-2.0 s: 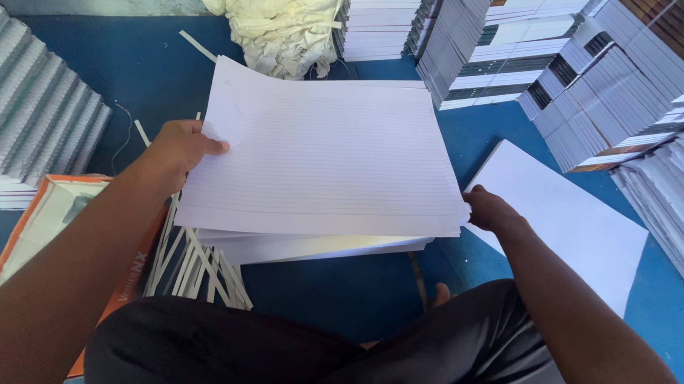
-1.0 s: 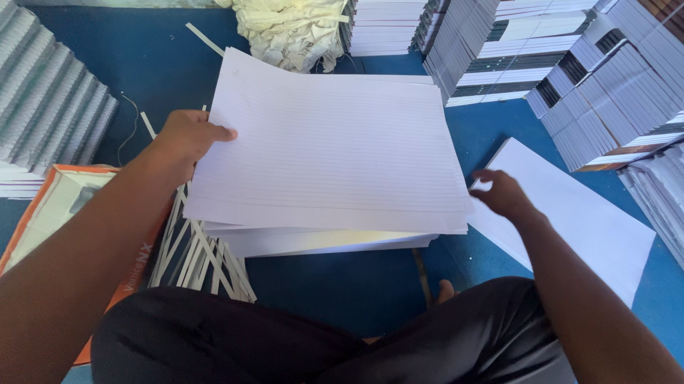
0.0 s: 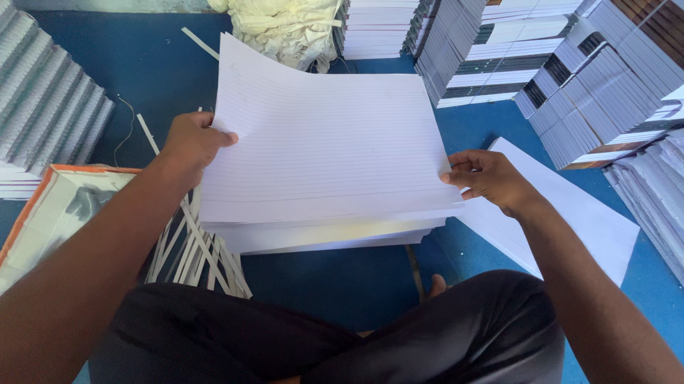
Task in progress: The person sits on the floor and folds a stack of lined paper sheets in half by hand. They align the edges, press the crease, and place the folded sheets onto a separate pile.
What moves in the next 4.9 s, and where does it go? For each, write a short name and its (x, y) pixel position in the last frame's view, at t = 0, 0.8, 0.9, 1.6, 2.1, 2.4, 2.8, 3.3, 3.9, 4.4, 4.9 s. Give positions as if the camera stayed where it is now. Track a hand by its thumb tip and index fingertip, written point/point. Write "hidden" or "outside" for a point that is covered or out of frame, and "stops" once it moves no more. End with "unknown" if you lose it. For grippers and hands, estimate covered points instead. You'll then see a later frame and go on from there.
right hand: (442, 176)/(447, 167) (444, 213)/(451, 159) (443, 213)/(450, 160) (445, 212)/(450, 165) (445, 180)/(445, 168) (462, 161)/(453, 163) (467, 211)/(472, 202) (455, 206)/(455, 193) (446, 208)/(448, 198) (452, 212)/(451, 200) (471, 147)/(474, 159)

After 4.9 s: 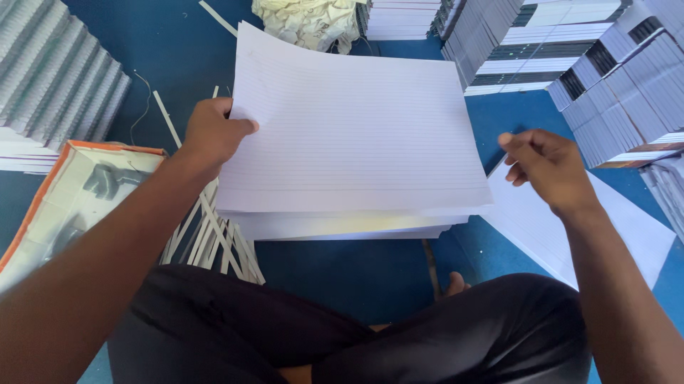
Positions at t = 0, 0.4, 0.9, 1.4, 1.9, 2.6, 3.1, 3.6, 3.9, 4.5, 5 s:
left hand: (255, 124)/(253, 117) (259, 124)/(252, 115) (257, 129)/(225, 84) (282, 112)/(270, 72) (472, 226)/(467, 196) (473, 218)/(464, 198) (472, 218)/(462, 197) (469, 221)/(459, 196) (470, 220)/(460, 191) (462, 194)/(454, 196) (461, 177)/(451, 176)
right hand: (504, 143)/(506, 157) (459, 189)/(480, 159) (460, 188)/(485, 156) (463, 187)/(476, 169) (462, 186)/(474, 167) (520, 151)/(487, 182) (508, 159)/(489, 180) (504, 160)/(486, 180) (505, 160)/(486, 180) (511, 148)/(495, 174) (481, 190)/(484, 181)

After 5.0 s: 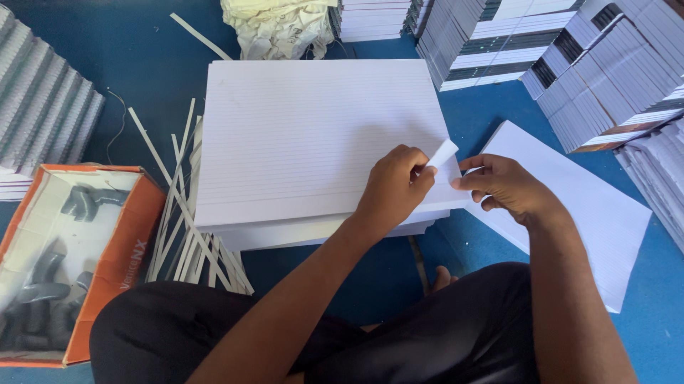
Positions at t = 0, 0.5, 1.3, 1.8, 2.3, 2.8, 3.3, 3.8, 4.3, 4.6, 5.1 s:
bunch of white lined paper sheets: (324, 134) (324, 133) (325, 131) (324, 132) (326, 133) (345, 127) (418, 128) (461, 140) (475, 141) (493, 150) (515, 164)
left hand: (435, 170)/(426, 170) (441, 190)/(440, 168) (440, 179)/(429, 181) (433, 162)/(417, 173) (446, 173)/(430, 168) (403, 115)/(388, 103) (357, 91)/(327, 67) (364, 111)/(339, 101) (381, 108)/(367, 111) (406, 114)/(389, 101) (426, 125)/(404, 95)
right hand: (457, 182)/(461, 173) (445, 179)/(456, 173) (490, 128)/(481, 146) (478, 113)/(472, 143) (444, 132)/(449, 143) (474, 134)/(473, 139) (550, 141)/(546, 145) (581, 162)/(577, 167) (594, 171)/(588, 175) (610, 183)/(602, 186) (625, 202)/(618, 206)

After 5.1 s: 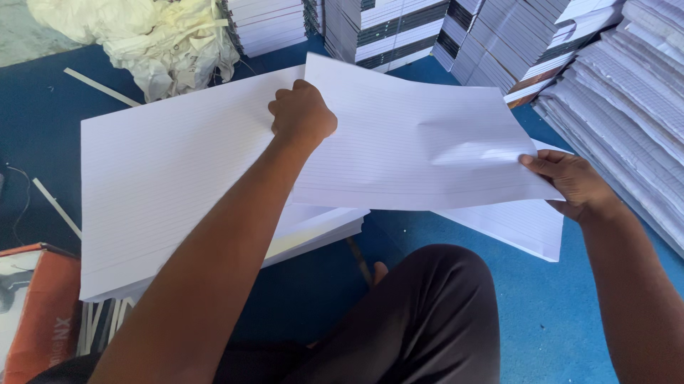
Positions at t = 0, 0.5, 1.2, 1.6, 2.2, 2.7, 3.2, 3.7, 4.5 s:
bunch of white lined paper sheets: (419, 144) (425, 144) (496, 151) (489, 165) stops
left hand: (325, 124)/(296, 98) (336, 120)/(308, 92) (424, 104)/(417, 97) (420, 121)/(417, 115) (417, 128)/(413, 127) (415, 129)/(415, 126) (413, 131)/(413, 129) (416, 126)/(415, 125) (414, 130)/(411, 128)
right hand: (525, 158)/(523, 162) (528, 158)/(525, 163) (580, 193)/(576, 198) (565, 205)/(558, 209) (559, 205)/(556, 214) (559, 210)/(559, 216) (563, 211)/(560, 217) (560, 213)/(559, 219) (557, 211)/(564, 215)

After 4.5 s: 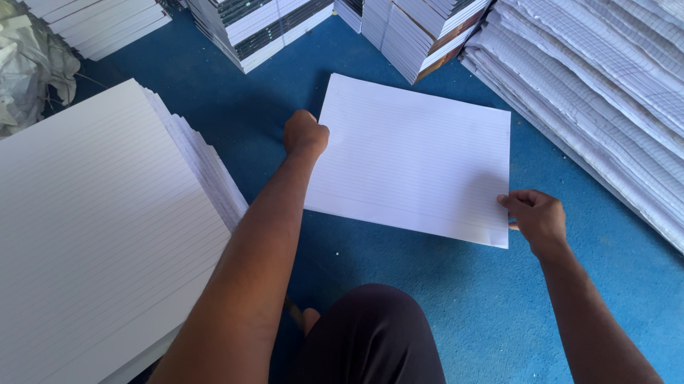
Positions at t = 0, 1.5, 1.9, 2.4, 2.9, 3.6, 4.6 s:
left hand: (319, 131)/(317, 129) (339, 134)/(328, 133) (334, 141)/(323, 138) (367, 139)/(348, 135) (363, 217)/(362, 228) (358, 226)/(351, 229) (361, 217)/(354, 224)
right hand: (501, 199)/(509, 199) (489, 201)/(503, 200) (493, 197)/(503, 203) (501, 181)/(517, 192) (413, 131)/(426, 116) (364, 98)/(378, 79) (367, 97)/(384, 92)

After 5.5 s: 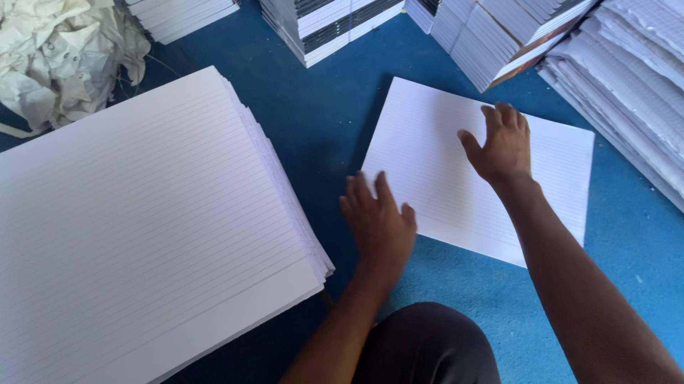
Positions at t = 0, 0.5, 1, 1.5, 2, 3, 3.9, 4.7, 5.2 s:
bunch of white lined paper sheets: (478, 171) (477, 171) (473, 171) (474, 171) (475, 171) (477, 170) (475, 168) (479, 176) (498, 209)
left hand: (407, 203)/(378, 172) (397, 190)/(352, 162) (397, 201)/(364, 167) (397, 203)/(368, 167) (398, 203)/(372, 172) (423, 214)/(408, 192) (420, 213)/(404, 189) (423, 208)/(407, 191) (452, 236)/(439, 208)
right hand: (460, 135)/(486, 107) (550, 178)/(593, 168) (549, 188)/(591, 176) (547, 197)/(589, 179) (545, 198)/(581, 184) (441, 188)/(459, 162) (538, 216)/(569, 194) (555, 199)/(559, 196) (555, 127)/(546, 156)

